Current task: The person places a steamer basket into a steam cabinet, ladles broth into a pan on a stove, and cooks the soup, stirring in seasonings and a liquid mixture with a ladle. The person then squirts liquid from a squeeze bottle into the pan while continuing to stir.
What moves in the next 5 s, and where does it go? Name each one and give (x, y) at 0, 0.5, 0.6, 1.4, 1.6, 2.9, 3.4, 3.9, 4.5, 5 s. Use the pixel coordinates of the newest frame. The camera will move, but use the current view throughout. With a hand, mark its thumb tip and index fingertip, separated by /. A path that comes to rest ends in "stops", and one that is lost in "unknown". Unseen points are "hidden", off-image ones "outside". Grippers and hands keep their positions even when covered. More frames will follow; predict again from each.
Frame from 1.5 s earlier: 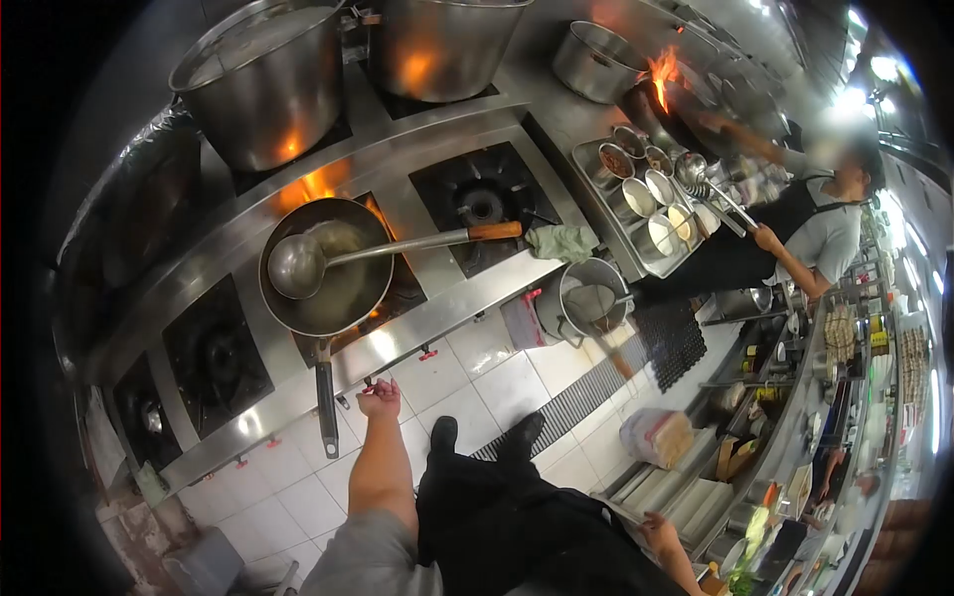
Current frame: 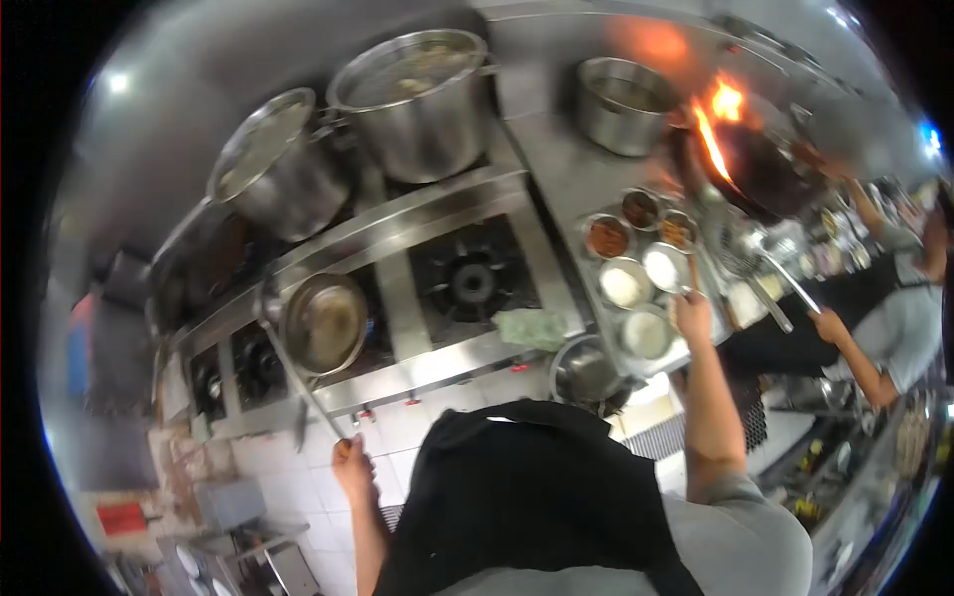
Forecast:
long steel ladle with wooden handle: (295, 378) (363, 327) (426, 318) (582, 361) (577, 356) (557, 352) (569, 351) (434, 270) (363, 338) (350, 328)
small metal seasoning spoon: hidden (671, 335) (666, 338) (699, 323) (692, 327) (692, 293) (692, 330) hidden hidden hidden
left hand: (356, 433)/(353, 445) (370, 459)/(369, 442) (396, 462)/(400, 436) (502, 451)/(497, 443) (497, 452)/(500, 439) (488, 442)/(485, 436) (495, 442)/(507, 421) (446, 442)/(446, 400) outside outside
right hand: (676, 291)/(681, 300) (686, 325)/(687, 326) (695, 330)/(687, 332) (721, 321)/(720, 322) (722, 321)/(717, 325) (719, 277)/(712, 280) (701, 325)/(718, 319) (431, 395)/(420, 359) (386, 366)/(389, 345) (373, 341)/(380, 339)

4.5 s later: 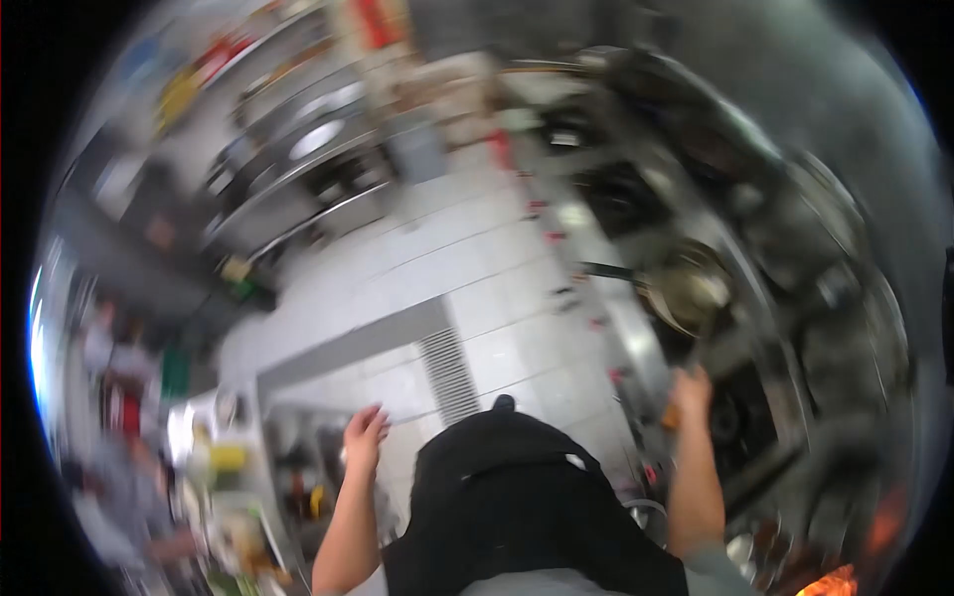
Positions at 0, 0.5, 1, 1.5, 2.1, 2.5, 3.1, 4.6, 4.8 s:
long steel ladle with wooden handle: (698, 340) (698, 320) (688, 310) (688, 310) (688, 310) (688, 310) hidden (691, 330) (692, 321)
translucent squeeze bottle: hidden (232, 540) (233, 537) (204, 469) (657, 311) (705, 336) (447, 329) hidden hidden
left hand: (381, 413)/(379, 402) (275, 466)/(265, 458) (241, 526)/(234, 527) (237, 477)/(220, 464) (331, 442)/(316, 414) (347, 420)/(333, 394) (322, 397)/(309, 362) (254, 400)/(249, 377) (277, 384)/(273, 359)
right hand: (678, 367)/(690, 364) (689, 345)/(687, 349) (569, 322)/(579, 303) (287, 446)/(269, 413) (638, 319)/(667, 306) (701, 352)/(718, 339) (443, 351)/(445, 304) (672, 364)/(678, 375) (675, 354)/(674, 360)

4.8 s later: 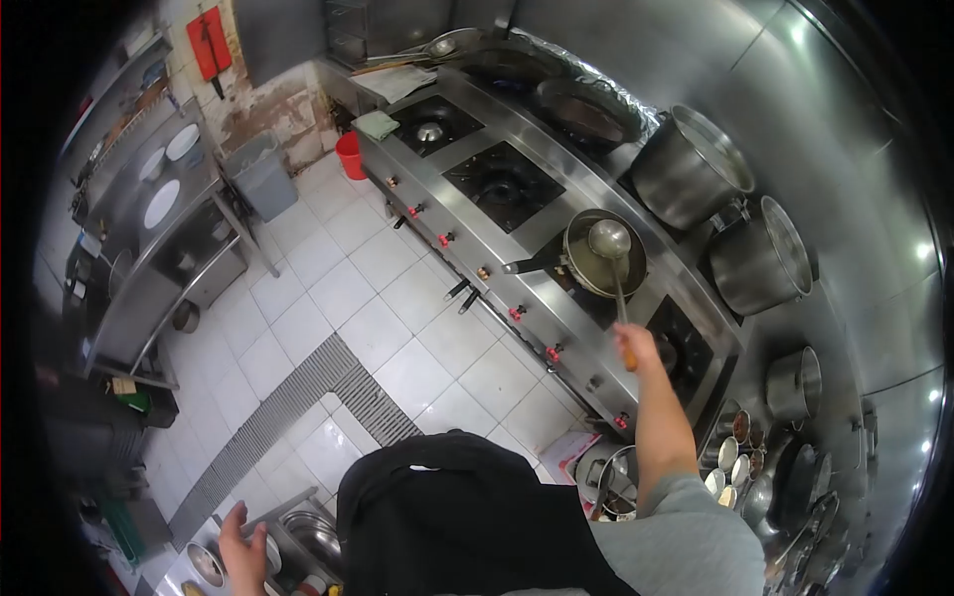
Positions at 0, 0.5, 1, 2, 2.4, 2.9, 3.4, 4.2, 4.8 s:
left hand: (261, 528)/(239, 503) (292, 488)/(272, 463) (303, 489)/(285, 463) (316, 512)/(305, 497) (334, 508)/(326, 495) (359, 417)/(354, 404) (406, 304)/(405, 291) (557, 227)/(563, 221) (592, 237)/(600, 234)
right hand: (618, 322)/(617, 327) (645, 325)/(628, 324) (645, 335)/(630, 329) (635, 347)/(645, 330) (635, 352)/(645, 336) (619, 344)/(617, 344) (612, 346)/(607, 342) (613, 336)/(610, 334) (614, 337)/(613, 328)

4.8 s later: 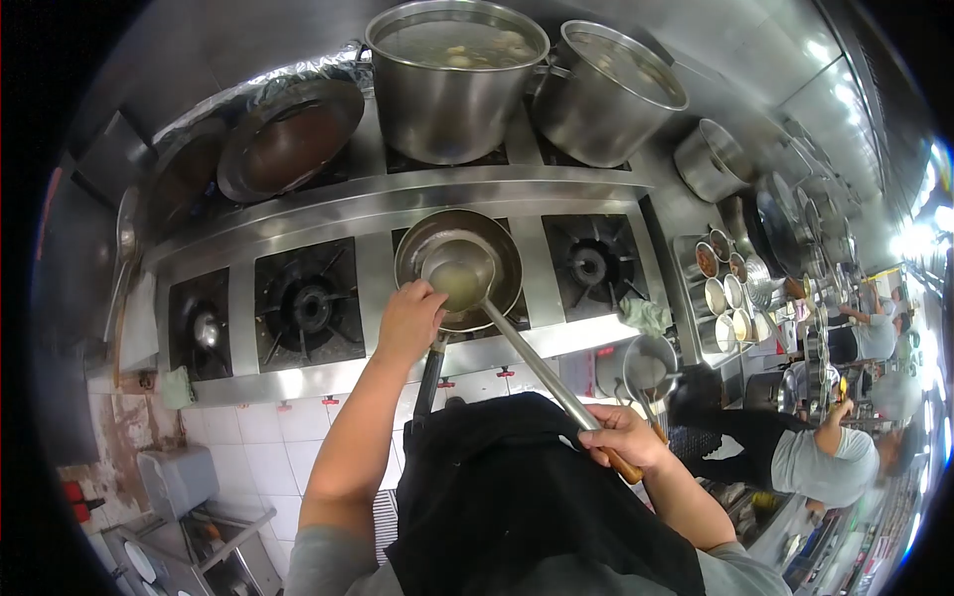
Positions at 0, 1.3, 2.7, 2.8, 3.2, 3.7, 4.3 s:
long steel ladle with wooden handle: (525, 350) (529, 339) (545, 326) (540, 324) (533, 334) (537, 320) (514, 338)
left hand: (441, 309)/(445, 297) (430, 306)/(437, 285) (387, 314)/(384, 308) (343, 339)/(341, 334) (287, 495)/(289, 476) outside outside
right hand: (584, 436)/(567, 409) (596, 425)/(580, 406) (606, 404)/(587, 389) (606, 402)/(588, 387) (596, 389)/(588, 382) (584, 359)/(571, 340) (536, 334)/(526, 344)

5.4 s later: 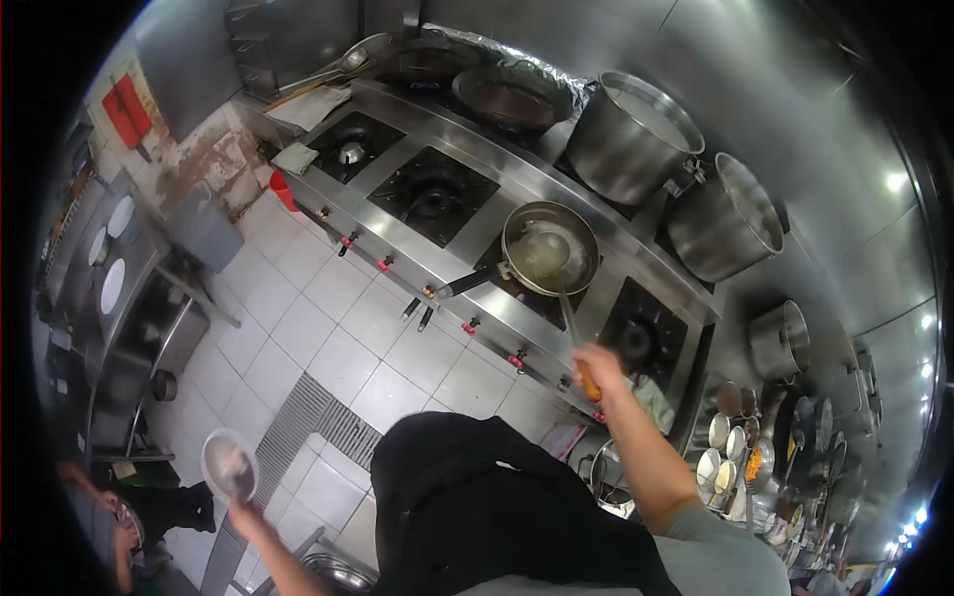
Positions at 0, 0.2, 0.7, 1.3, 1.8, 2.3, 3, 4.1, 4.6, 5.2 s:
long steel ladle with wooden handle: (566, 308) (560, 305) (582, 278) (590, 266) (583, 297) (574, 294) (566, 293) stops
small steel ingredient bowl: (230, 466) (308, 344) (498, 217) (553, 239) (561, 225) (467, 227) (357, 439) (368, 581) outside hidden
left hand: (233, 491)/(238, 486) (293, 366)/(297, 371) (475, 214)/(466, 224) (541, 229)/(530, 228) (540, 214)/(541, 208) (443, 243)/(440, 250) (351, 460)/(353, 460) outside outside unknown
right hand: (574, 348)/(572, 348) (582, 336)/(570, 336) (608, 336)/(593, 331) (571, 323)/(585, 311) (576, 370)/(597, 353) (571, 350)/(574, 337) (436, 373)/(435, 357) (408, 328)/(405, 317) (424, 426)/(414, 415) (455, 434)/(440, 429)

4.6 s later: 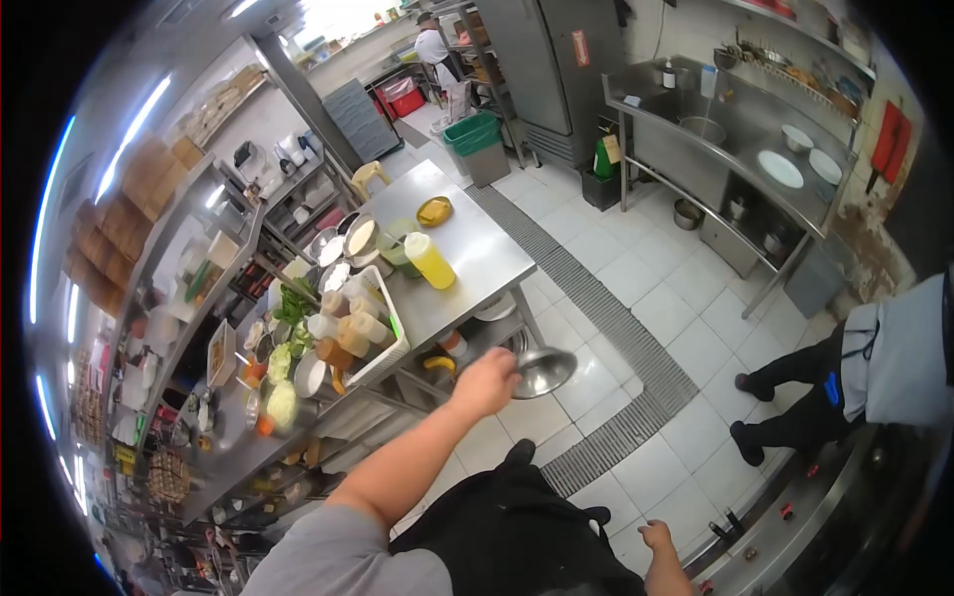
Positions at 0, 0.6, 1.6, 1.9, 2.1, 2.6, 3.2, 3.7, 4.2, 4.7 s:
small steel ingredient bowl: (540, 372) (325, 221) (322, 235) hidden hidden hidden hidden hidden hidden hidden
left hand: (518, 378)/(513, 370) (318, 230)/(322, 232) (313, 211)/(316, 216) (314, 170)/(320, 169) (326, 138)/(329, 135) (477, 152)/(470, 172) (565, 412)/(558, 412) (641, 385)/(639, 388) (671, 387)/(675, 384) (625, 409)/(626, 406)
right hand: (637, 526)/(649, 517) (619, 552)/(629, 539) (574, 512)/(593, 513) (567, 507)/(586, 511) (559, 532)/(577, 537) outside outside outside outside outside

